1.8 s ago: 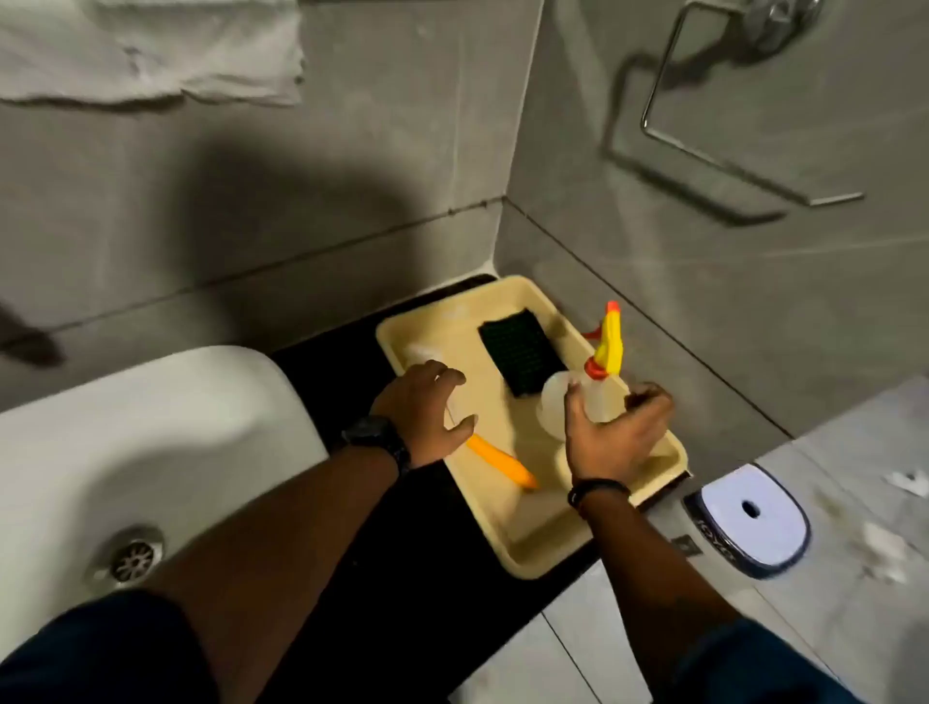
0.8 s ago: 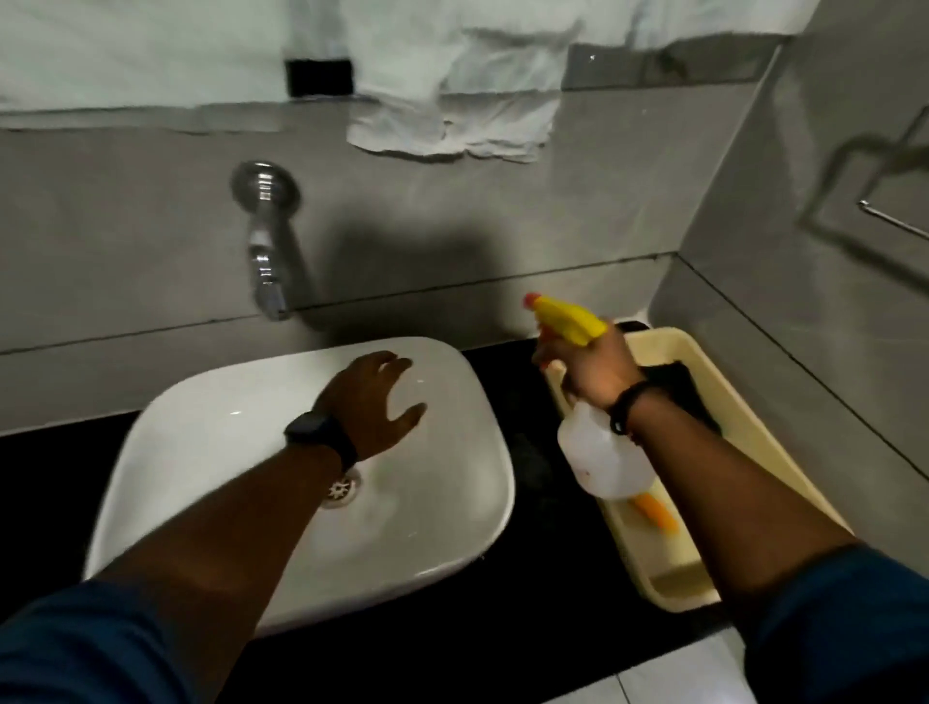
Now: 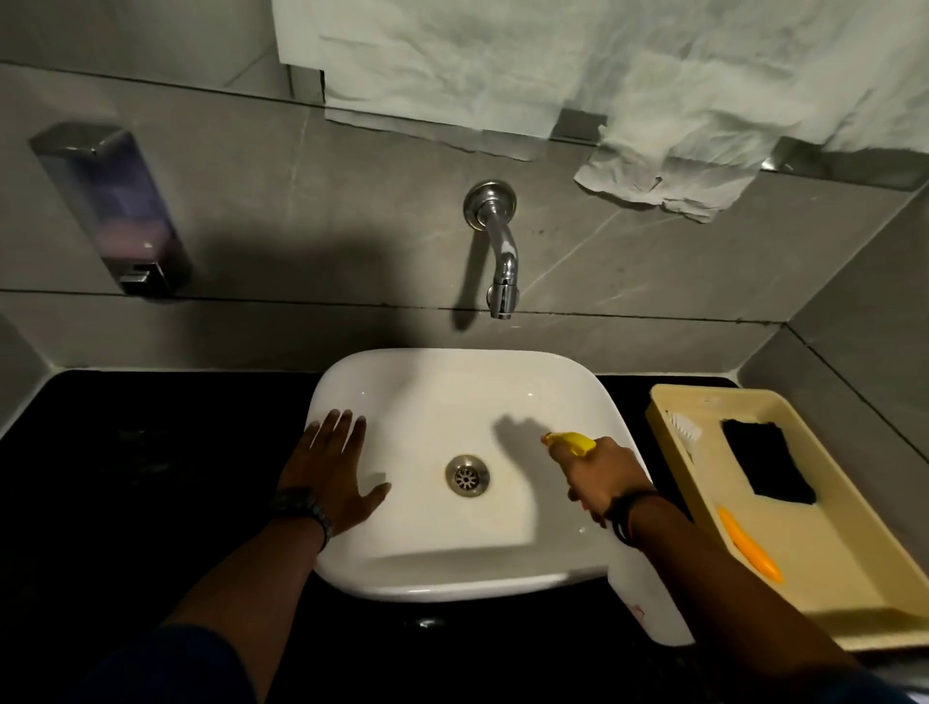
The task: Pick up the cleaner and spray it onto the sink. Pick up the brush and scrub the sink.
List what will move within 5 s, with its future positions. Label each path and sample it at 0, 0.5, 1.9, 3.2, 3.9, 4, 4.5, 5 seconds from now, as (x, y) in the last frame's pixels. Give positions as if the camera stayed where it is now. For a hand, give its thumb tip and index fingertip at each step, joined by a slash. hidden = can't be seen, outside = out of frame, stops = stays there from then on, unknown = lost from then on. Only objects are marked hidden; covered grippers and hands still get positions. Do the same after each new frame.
spray bottle with yellow trigger head: (621, 537) (573, 537) (819, 529) (826, 523) stops
scrub brush with orange handle: (720, 504) (720, 504) (720, 504) (517, 466) (487, 480) (511, 445) (562, 468) (452, 500)
left hand: (387, 475)/(357, 410) (390, 476)/(360, 410) (740, 509)/(726, 447) (376, 452)/(331, 403) (378, 459)/(345, 403) (376, 458)/(346, 403) (372, 460)/(346, 405) (369, 453)/(347, 405)
right hand: (548, 438)/(569, 473) (497, 436)/(519, 463) (904, 460)/(884, 460) (527, 466)/(552, 491) (503, 469)/(533, 483) (511, 443)/(541, 453) (557, 475)/(594, 499) (465, 491)/(482, 484)

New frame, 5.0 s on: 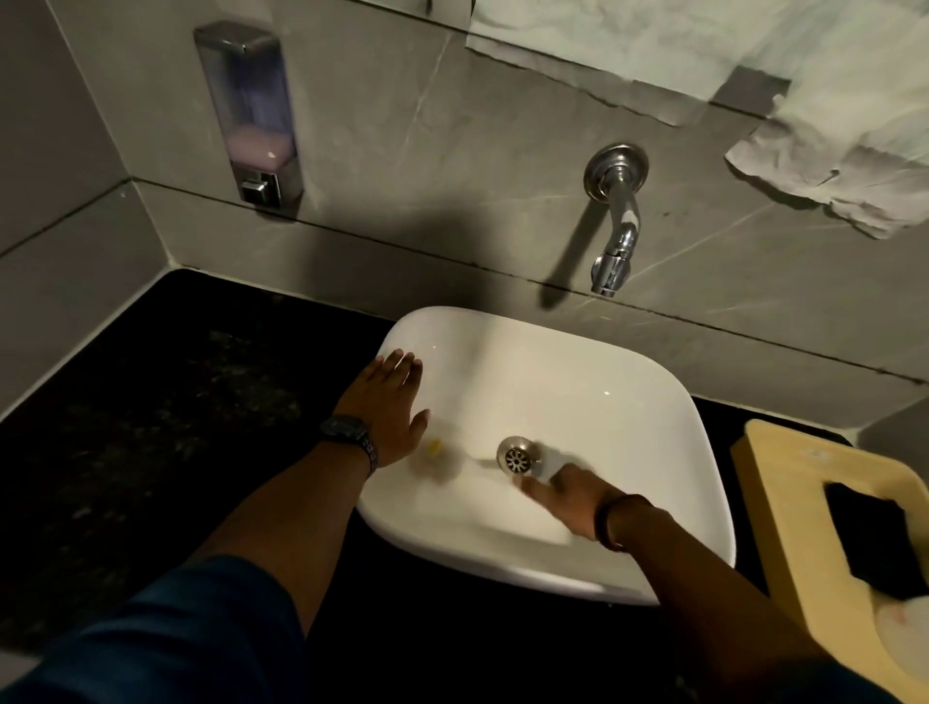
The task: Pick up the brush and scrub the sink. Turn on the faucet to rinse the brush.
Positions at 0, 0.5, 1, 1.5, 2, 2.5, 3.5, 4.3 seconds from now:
scrub brush with orange handle: (501, 476) (538, 503) (605, 445) (579, 489) (590, 469) (880, 482) (698, 399) (700, 401)
left hand: (429, 406)/(418, 354) (428, 407)/(419, 355) (428, 405)/(419, 354) (425, 405)/(418, 356) (425, 410)/(420, 363) (661, 423)/(644, 388) (596, 250)/(611, 264) (639, 268)/(620, 257)
right hand: (517, 471)/(535, 470) (561, 489)/(592, 504) (600, 447)/(637, 471) (597, 481)/(633, 505) (601, 475)/(635, 521) (868, 518)/(863, 543) (701, 425)/(744, 461) (696, 390)/(735, 448)

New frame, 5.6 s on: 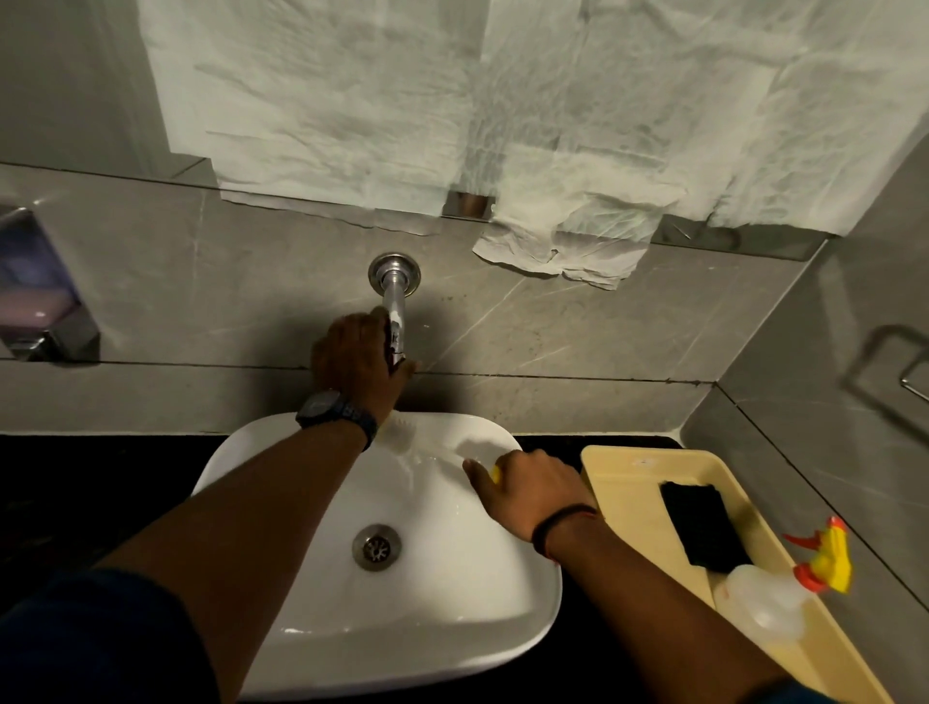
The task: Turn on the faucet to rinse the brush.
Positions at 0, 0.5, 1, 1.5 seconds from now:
scrub brush with orange handle: (462, 463) (488, 464) (503, 452) (533, 442)
left hand: (414, 362)/(382, 317) (402, 359)/(395, 302) stops
right hand: (467, 460)/(512, 497) (497, 462)/(534, 479) (509, 458)/(554, 477) (554, 456)/(585, 485)

